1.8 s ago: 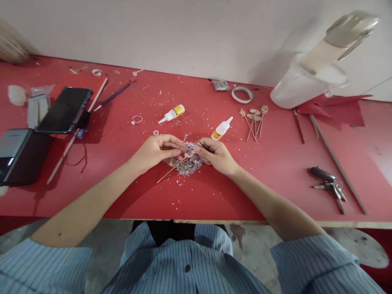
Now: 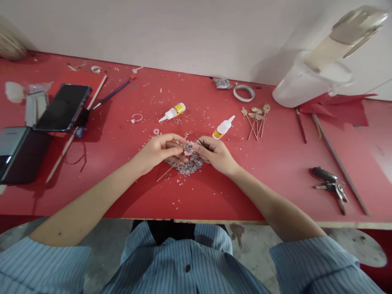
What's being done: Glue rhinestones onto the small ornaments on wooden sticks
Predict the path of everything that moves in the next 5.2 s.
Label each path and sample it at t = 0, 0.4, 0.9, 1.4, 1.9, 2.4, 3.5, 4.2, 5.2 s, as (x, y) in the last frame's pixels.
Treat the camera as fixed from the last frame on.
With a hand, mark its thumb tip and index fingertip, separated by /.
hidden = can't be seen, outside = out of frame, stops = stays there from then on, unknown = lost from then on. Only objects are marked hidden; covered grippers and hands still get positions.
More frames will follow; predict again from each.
small ornament on wooden stick: (175, 165) (180, 170) (181, 168) stops
left hand: (184, 151)/(186, 144) (188, 159)/(192, 144) (187, 154)/(192, 141) stops
right hand: (195, 144)/(202, 153) (194, 144)/(202, 153) (190, 150)/(194, 151) stops

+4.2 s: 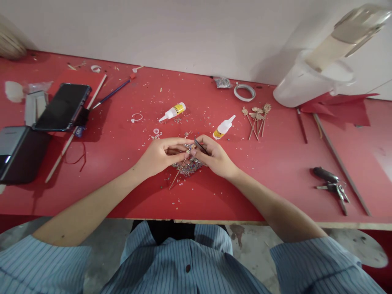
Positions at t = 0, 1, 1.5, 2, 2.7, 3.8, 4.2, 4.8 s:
left hand: (189, 155)/(194, 143) (189, 154)/(194, 142) (189, 155)/(194, 143) (189, 155)/(195, 142) (189, 154)/(193, 141) (189, 155)/(194, 143) (186, 148)/(189, 135) (185, 149)/(188, 137)
right hand: (191, 150)/(195, 150) (192, 150)/(194, 149) (191, 150)/(194, 149) (191, 150)/(195, 149) (192, 149)/(194, 148) (190, 150)/(195, 151) (203, 143)/(197, 144) (200, 150)/(197, 148)

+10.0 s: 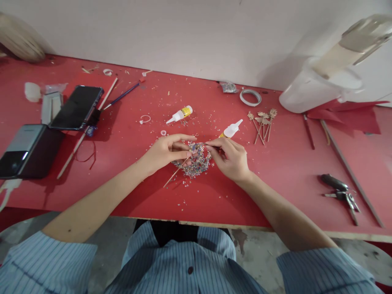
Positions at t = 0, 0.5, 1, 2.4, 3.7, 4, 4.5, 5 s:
small ornament on wooden stick: (181, 167) (190, 152) (189, 151) (187, 152) (191, 145) (191, 146) (186, 146) (187, 152)
left hand: (192, 154)/(196, 141) (190, 154)/(194, 149) (189, 153)/(193, 148) (190, 151)/(192, 153) (186, 150)/(188, 147) (187, 150)/(188, 149) (182, 148)/(184, 146) (185, 156)/(186, 154)
right hand: (210, 148)/(207, 147) (208, 154)/(204, 153) (207, 154)/(204, 152) (206, 154)/(203, 151) (201, 148)/(205, 152) (200, 149)/(204, 153) (206, 148)/(199, 146) (208, 145)/(204, 146)

